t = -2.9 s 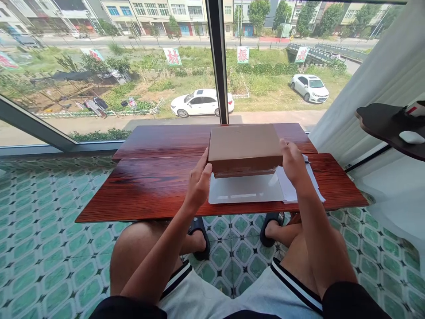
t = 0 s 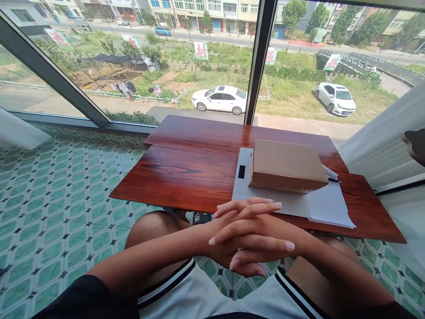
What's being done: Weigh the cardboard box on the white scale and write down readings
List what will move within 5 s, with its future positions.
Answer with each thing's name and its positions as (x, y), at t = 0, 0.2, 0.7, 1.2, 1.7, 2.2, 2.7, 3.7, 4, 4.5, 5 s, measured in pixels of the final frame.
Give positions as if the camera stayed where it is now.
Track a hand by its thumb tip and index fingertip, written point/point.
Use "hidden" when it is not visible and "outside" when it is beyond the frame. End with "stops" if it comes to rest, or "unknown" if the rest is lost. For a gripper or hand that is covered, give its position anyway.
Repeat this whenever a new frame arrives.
left hand: (251, 227)/(259, 203) (241, 218)/(244, 201) (238, 223)/(237, 222) (230, 219)/(216, 230) (229, 217)/(216, 231) (229, 216)/(216, 233) (230, 219)/(220, 234) (229, 214)/(222, 233) (229, 215)/(229, 228) (228, 215)/(222, 233) (228, 213)/(222, 231)
right hand: (232, 236)/(238, 203) (252, 238)/(255, 213) (241, 247)/(250, 227) (247, 216)/(262, 216) (246, 215)/(261, 220) (249, 209)/(260, 217) (249, 211)/(261, 218) (246, 205)/(260, 213) (249, 210)/(259, 213) (250, 213)/(261, 214) (246, 207)/(259, 213)

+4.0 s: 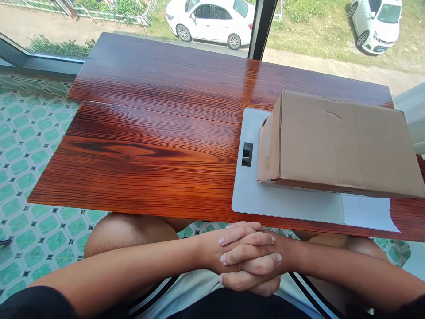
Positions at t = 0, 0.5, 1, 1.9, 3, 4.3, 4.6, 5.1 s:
left hand: (229, 223)/(228, 233) (228, 225)/(220, 244) (228, 224)/(220, 243) (228, 225)/(219, 243) (229, 223)/(219, 243) (232, 225)/(220, 243) (231, 223)/(220, 245) (237, 222)/(241, 224)

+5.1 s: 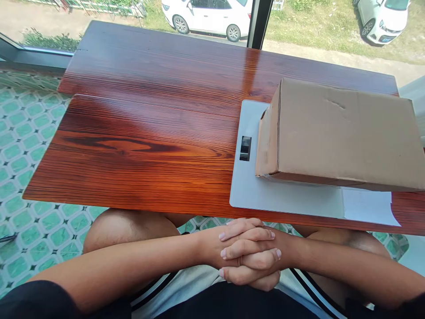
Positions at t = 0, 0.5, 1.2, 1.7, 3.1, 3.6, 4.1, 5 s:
left hand: (236, 218)/(239, 219) (234, 220)/(241, 238) (238, 219)/(245, 227) (246, 206)/(256, 204) unknown
right hand: (259, 221)/(279, 229) (257, 225)/(283, 235) (265, 224)/(279, 227) (267, 219)/(278, 225) (279, 214)/(278, 218) (280, 268)/(268, 278) unknown

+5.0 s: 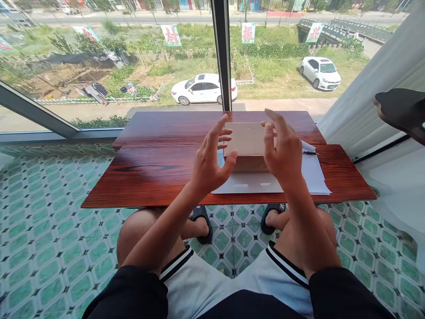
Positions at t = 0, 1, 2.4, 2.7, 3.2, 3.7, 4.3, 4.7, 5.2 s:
brown cardboard box: (251, 146) (258, 146) (246, 141) (230, 140) (195, 136) (179, 140) (180, 146) (182, 148) (181, 150)
left hand: (238, 153)/(229, 119) (238, 149)/(223, 133) (232, 157)/(213, 125) (214, 145)/(195, 122) (166, 127)/(155, 116) (148, 129)/(140, 120) (148, 132)/(143, 126) (151, 134)/(148, 129) (152, 139)/(147, 134)
right hand: (267, 128)/(261, 113) (290, 129)/(291, 141) (272, 129)/(277, 145) (254, 130)/(260, 144) (218, 143)/(234, 152) (202, 170)/(217, 156) (204, 174)/(212, 157) (205, 173)/(214, 158) (201, 173)/(210, 152)

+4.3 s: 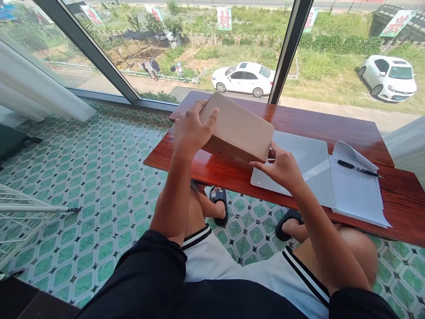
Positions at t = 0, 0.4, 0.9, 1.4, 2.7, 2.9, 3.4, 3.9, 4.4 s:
brown cardboard box: (236, 130) (237, 132) (233, 134) (230, 137) (226, 137) stops
left hand: (217, 110)/(209, 104) (217, 112)/(211, 107) (213, 117)/(208, 112) unknown
right hand: (251, 164)/(261, 148) (252, 163)/(262, 150) (248, 161)/(259, 143) (248, 162)/(260, 136) (274, 167)/(273, 169) (279, 168)/(278, 170) (298, 170)/(295, 171) (327, 169)/(323, 166) (376, 161)/(365, 163)

